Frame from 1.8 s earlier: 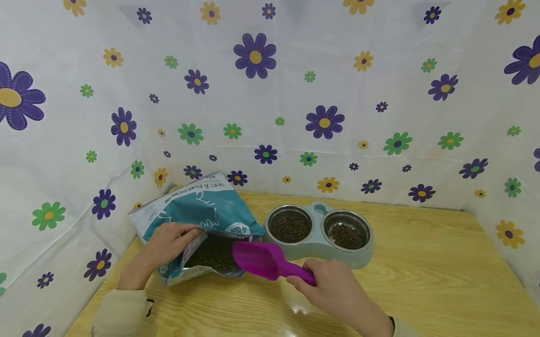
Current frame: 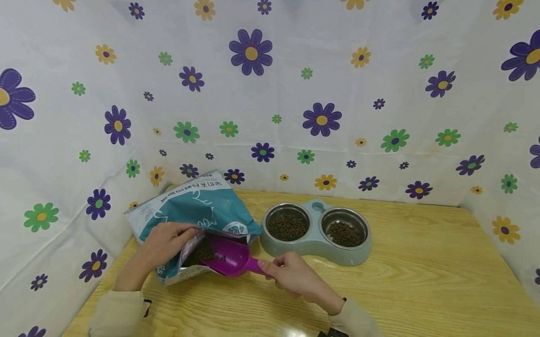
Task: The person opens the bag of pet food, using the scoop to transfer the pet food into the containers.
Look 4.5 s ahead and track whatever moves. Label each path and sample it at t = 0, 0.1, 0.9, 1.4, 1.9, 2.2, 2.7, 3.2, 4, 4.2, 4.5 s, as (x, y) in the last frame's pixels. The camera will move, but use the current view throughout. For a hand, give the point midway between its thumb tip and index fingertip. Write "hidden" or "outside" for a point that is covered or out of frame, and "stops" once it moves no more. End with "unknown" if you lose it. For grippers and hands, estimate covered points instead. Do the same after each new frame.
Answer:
magenta plastic scoop: (234, 258) (234, 258) (240, 261) (238, 257) (248, 251) (271, 244) (329, 235) (367, 229) (368, 228) (367, 226) (369, 223)
right hand: (255, 264) (256, 265) (268, 271) (271, 269) (281, 264) (300, 259) (347, 251) (379, 249) stops

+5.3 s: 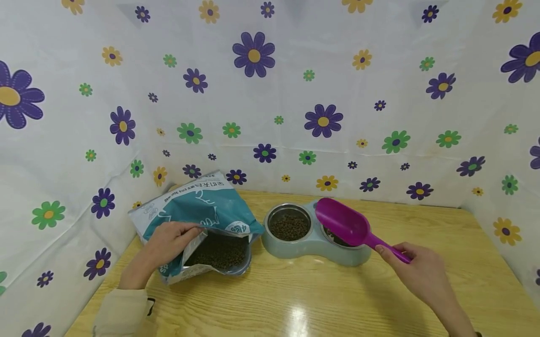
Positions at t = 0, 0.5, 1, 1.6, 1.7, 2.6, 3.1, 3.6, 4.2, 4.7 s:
magenta plastic scoop: (352, 227) (301, 252) (263, 257) (250, 252) (248, 251) (236, 256) (239, 260) (241, 262) (242, 262) (243, 256)
right hand: (366, 247) (325, 266) (281, 272) (258, 272) (255, 273) (251, 264) (259, 266) (265, 272) (268, 276) (273, 273)

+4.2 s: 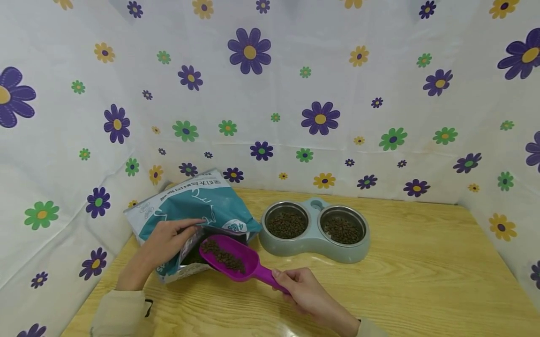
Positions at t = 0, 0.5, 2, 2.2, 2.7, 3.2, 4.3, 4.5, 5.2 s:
magenta plastic scoop: (239, 261) (240, 255) (360, 230) (364, 228) (363, 229) (365, 226) (361, 228) (368, 225) (341, 230)
right hand: (265, 274) (271, 272) (377, 247) (380, 245) (373, 243) (372, 243) (370, 248) (374, 247) (359, 250)

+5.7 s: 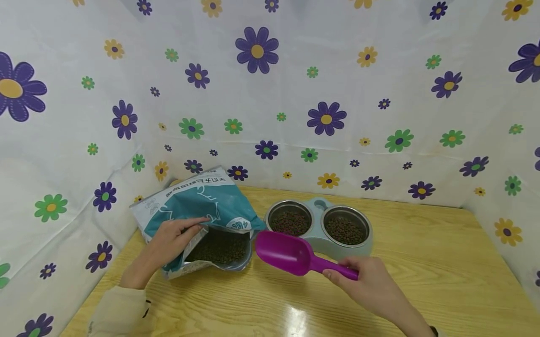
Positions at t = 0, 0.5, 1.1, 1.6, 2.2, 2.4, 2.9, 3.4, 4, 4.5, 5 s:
magenta plastic scoop: (294, 256) (271, 260) (254, 253) (245, 255) (241, 255) (242, 255) (240, 256) (247, 260) (267, 249) (318, 233) (362, 226)
right hand: (317, 268) (290, 273) (265, 279) (252, 272) (257, 267) (258, 267) (263, 265) (278, 270) (302, 265) (341, 251) (375, 243)

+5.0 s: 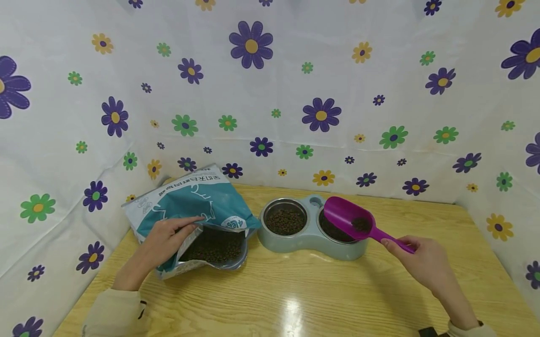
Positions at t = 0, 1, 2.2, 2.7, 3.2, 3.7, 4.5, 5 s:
magenta plastic scoop: (358, 223) (363, 219) (318, 237) (275, 256) (258, 252) (248, 248) (234, 250) (236, 253)
right hand: (371, 240) (370, 241) (338, 254) (299, 268) (274, 270) (253, 271) (255, 252) (263, 254)

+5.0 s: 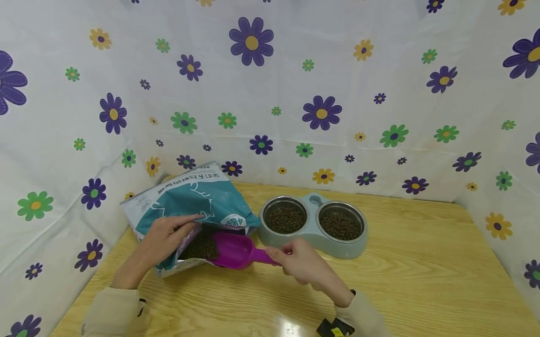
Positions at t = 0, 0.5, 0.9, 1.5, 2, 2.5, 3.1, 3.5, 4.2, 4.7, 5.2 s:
magenta plastic scoop: (235, 252) (240, 256) (241, 254) (245, 250) (259, 245) (298, 230) (351, 223) (361, 222) (362, 220) (358, 222) (366, 221)
right hand: (263, 253) (268, 259) (272, 261) (277, 259) (292, 256) (323, 244) (364, 238) (372, 238) (368, 241) (364, 243) (371, 246)

